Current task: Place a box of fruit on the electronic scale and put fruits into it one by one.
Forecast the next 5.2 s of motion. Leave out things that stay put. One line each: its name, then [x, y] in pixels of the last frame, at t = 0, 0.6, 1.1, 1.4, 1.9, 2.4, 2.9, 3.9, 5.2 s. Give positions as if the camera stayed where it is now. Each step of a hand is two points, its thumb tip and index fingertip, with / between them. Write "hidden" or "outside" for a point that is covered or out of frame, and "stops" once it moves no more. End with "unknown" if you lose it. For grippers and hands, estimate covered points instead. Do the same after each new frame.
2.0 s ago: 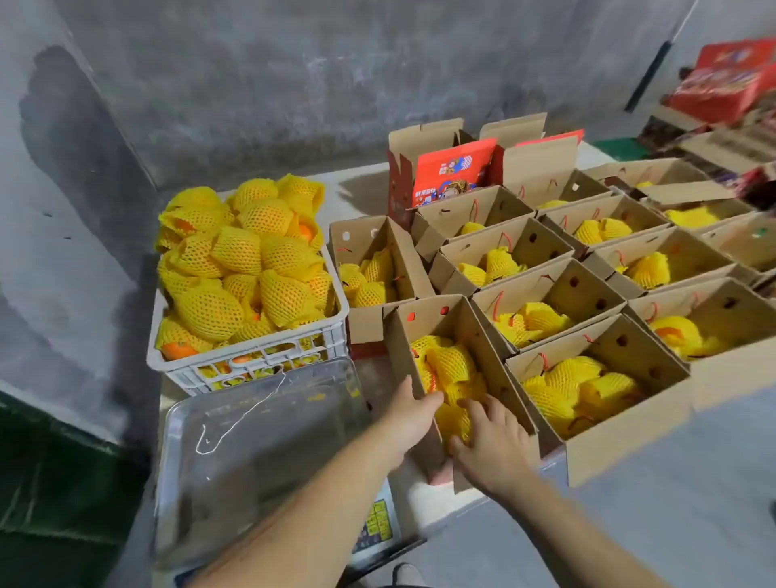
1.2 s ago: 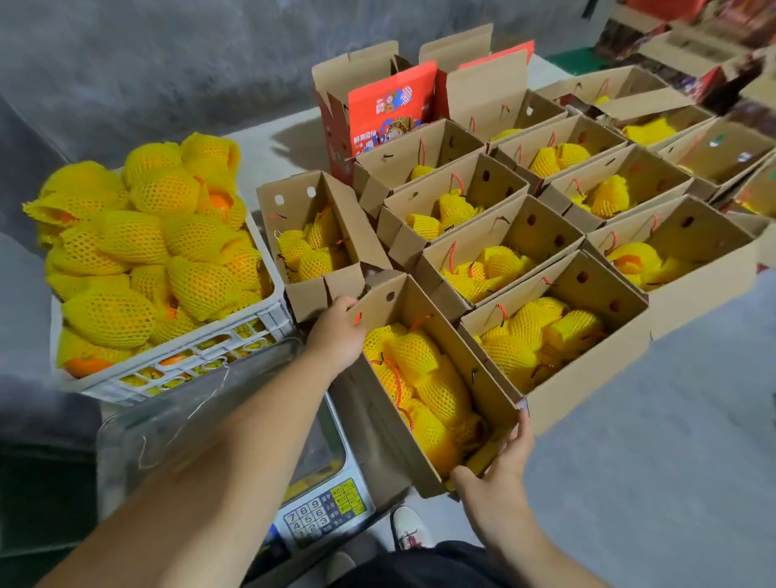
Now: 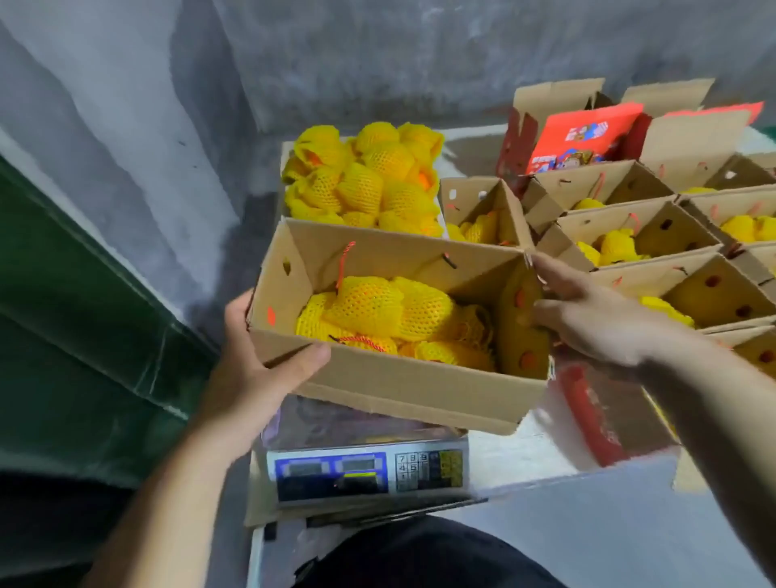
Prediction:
open cardboard fruit box: [400, 325] [358, 354] [371, 358] stops
fruit in yellow foam net: [333, 241] [333, 241] [333, 241] [333, 241] [333, 241] [333, 241] [338, 243] [271, 258] [349, 345]
fruit in yellow foam net: [409, 225] [409, 225] [409, 225] [409, 225] [409, 225] [409, 225] [397, 236] [400, 289] [355, 317]
left hand: [323, 345]/[270, 292] [307, 398]/[245, 340] [250, 456]/[251, 429] [227, 476]/[232, 453] [219, 451]/[228, 430] [318, 250]/[325, 235] [353, 259]/[319, 232] [252, 252]/[274, 261] [244, 357]/[245, 321]
right hand: [529, 313]/[493, 262] [428, 343]/[438, 293] [377, 452]/[355, 424] [367, 471]/[349, 440] [332, 456]/[317, 416] [385, 260]/[385, 229] [386, 255]/[388, 229] [375, 325]/[401, 251] [304, 367]/[343, 288]

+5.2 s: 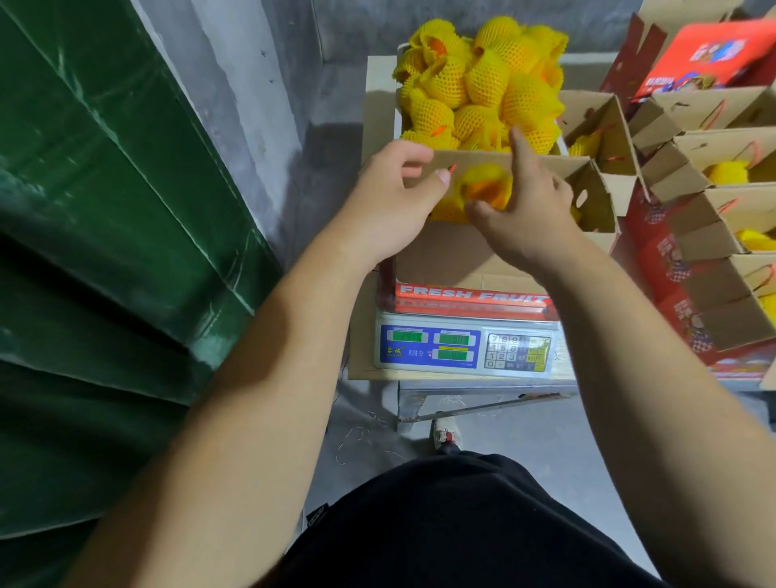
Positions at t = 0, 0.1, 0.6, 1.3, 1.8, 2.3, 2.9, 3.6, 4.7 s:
fruit in yellow foam net: [485, 190] [496, 194] [551, 213] stops
fruit in yellow foam net: [486, 79] [486, 79] [486, 79] [486, 79] [486, 79] [487, 81] [443, 104] hidden hidden
fruit in yellow foam net: [530, 101] [530, 101] [530, 101] [530, 101] [515, 105] [523, 110] [507, 117] [486, 201] [495, 186]
left hand: [445, 166]/[435, 145] [437, 182]/[436, 161] [422, 202]/[431, 180] [474, 141]/[485, 125] [490, 96]/[502, 38] [483, 99]/[494, 52] [483, 85]/[452, 74] [467, 188]/[473, 165] [405, 190]/[416, 166]
right hand: [474, 198]/[517, 130] [469, 207]/[491, 152] [441, 216]/[450, 168] [482, 150]/[486, 114] [509, 120]/[529, 92] [513, 121]/[542, 91] [503, 121]/[518, 86] [490, 169]/[476, 163] [478, 210]/[499, 162]

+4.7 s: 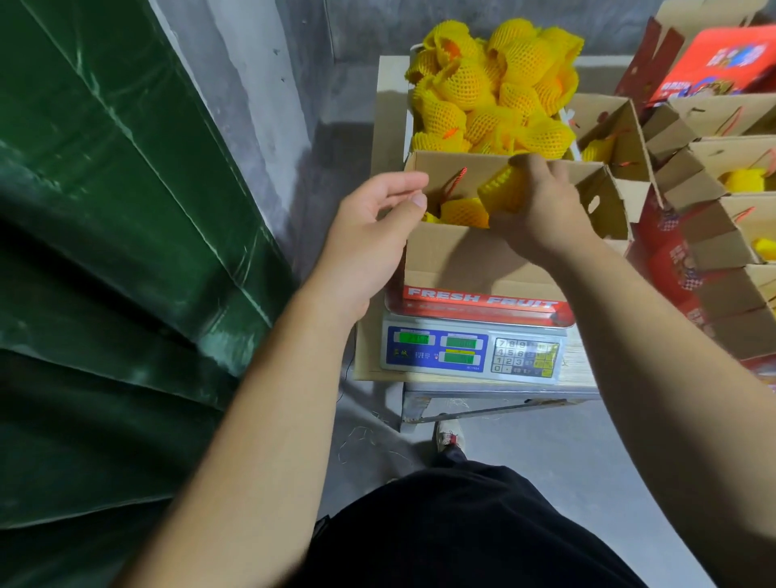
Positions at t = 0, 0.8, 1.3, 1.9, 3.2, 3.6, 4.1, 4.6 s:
fruit in yellow foam net: [507, 190] [435, 192] [432, 191] stops
fruit in yellow foam net: [466, 84] [466, 84] [466, 84] [473, 67] [473, 113] [440, 175] [453, 209] [491, 218]
fruit in yellow foam net: [547, 138] [547, 138] [547, 138] [539, 141] [577, 97] [507, 197] [514, 194] [514, 194]
left hand: [419, 195]/[430, 171] [421, 195]/[427, 177] [472, 130]/[482, 112] [491, 82]/[478, 49] [493, 88]/[459, 91] [456, 154]/[426, 151] [468, 210]/[450, 173] [452, 218]/[454, 184]
right hand: [490, 215]/[513, 167] [449, 223]/[456, 174] [477, 169]/[480, 136] [522, 154]/[544, 122] [571, 104]/[587, 65] [514, 213]/[524, 158] [475, 186]/[452, 188] [505, 184]/[478, 187]

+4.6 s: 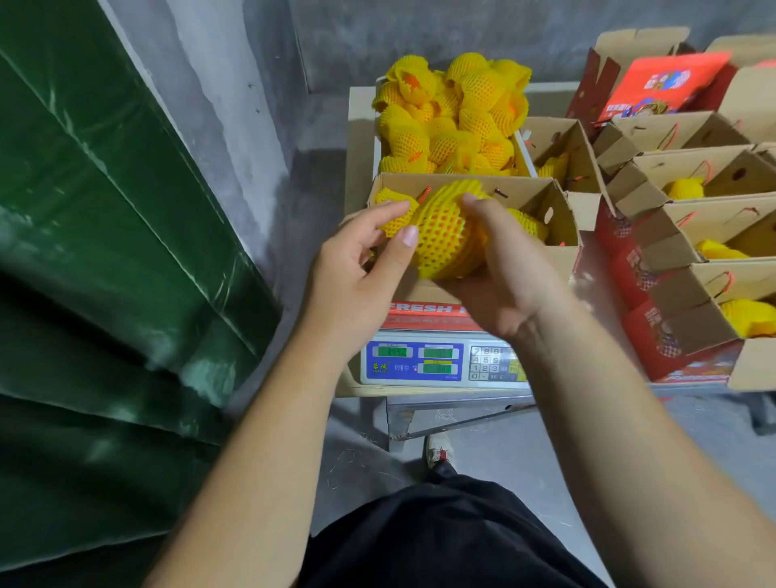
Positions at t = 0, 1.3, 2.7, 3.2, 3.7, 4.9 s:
fruit in yellow foam net: [449, 230] [505, 223] stops
fruit in yellow foam net: hidden [453, 144] [453, 144] [453, 144] [453, 144] [467, 126]
left hand: [410, 231]/[410, 201] [366, 246]/[378, 228] [457, 147]/[465, 132] [472, 151]/[479, 136] [472, 163]/[477, 150] [464, 160]/[471, 146]
right hand: [458, 199]/[435, 203] [414, 237]/[421, 194] [455, 170]/[462, 151] [437, 188]/[459, 158] [449, 147]/[464, 109] [454, 133]/[466, 117]

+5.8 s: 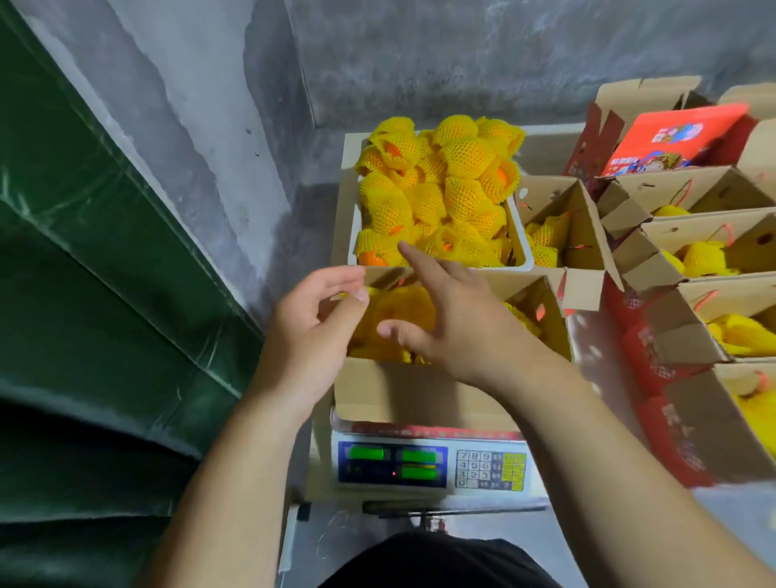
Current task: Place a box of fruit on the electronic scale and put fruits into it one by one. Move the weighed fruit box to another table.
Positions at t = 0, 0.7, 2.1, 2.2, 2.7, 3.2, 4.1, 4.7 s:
open cardboard fruit box: [449, 349] [449, 349] [446, 351] [441, 352] [507, 371] outside outside outside
fruit in yellow foam net: [398, 318] hidden outside stops
left hand: [362, 289]/[370, 268] [309, 412]/[324, 373] [350, 320]/[358, 297] [345, 318]/[365, 307] [391, 318]/[421, 285] [743, 367]/[737, 303] outside outside
right hand: [384, 322]/[403, 240] [334, 415]/[341, 342] [542, 294]/[531, 291] [536, 328]/[529, 331] [664, 382]/[645, 390] outside outside outside

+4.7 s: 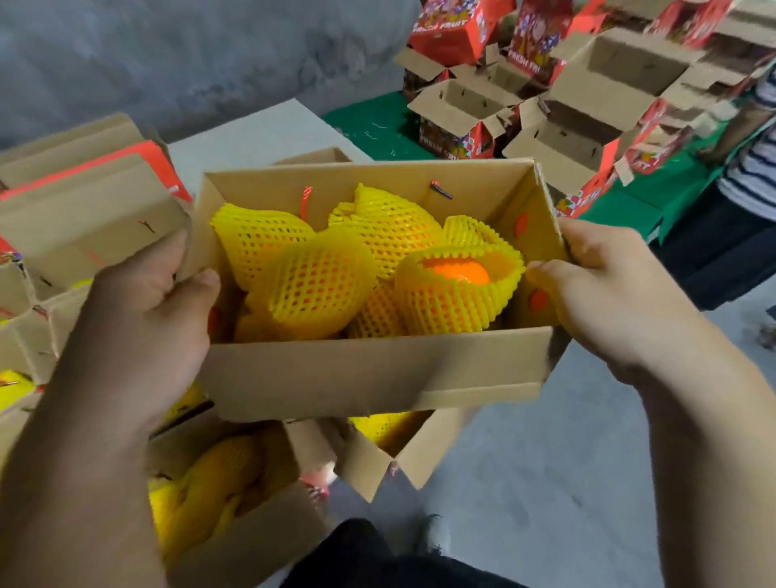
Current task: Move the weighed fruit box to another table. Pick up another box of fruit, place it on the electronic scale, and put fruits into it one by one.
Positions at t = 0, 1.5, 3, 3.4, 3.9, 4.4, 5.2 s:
open cardboard fruit box: [376, 289] [491, 225] [479, 236] [479, 236] [479, 236] hidden hidden
open cardboard fruit box: [417, 367] [417, 367] [428, 373] [450, 390] [489, 494] outside hidden
left hand: [205, 267]/[216, 224] [471, 233]/[439, 209] [368, 436]/[344, 422] [379, 458]/[361, 430] outside outside unknown
right hand: [535, 268]/[511, 268] [531, 268]/[538, 262] [479, 330]/[473, 305] [505, 325]/[484, 324] [516, 371]/[505, 381] outside outside

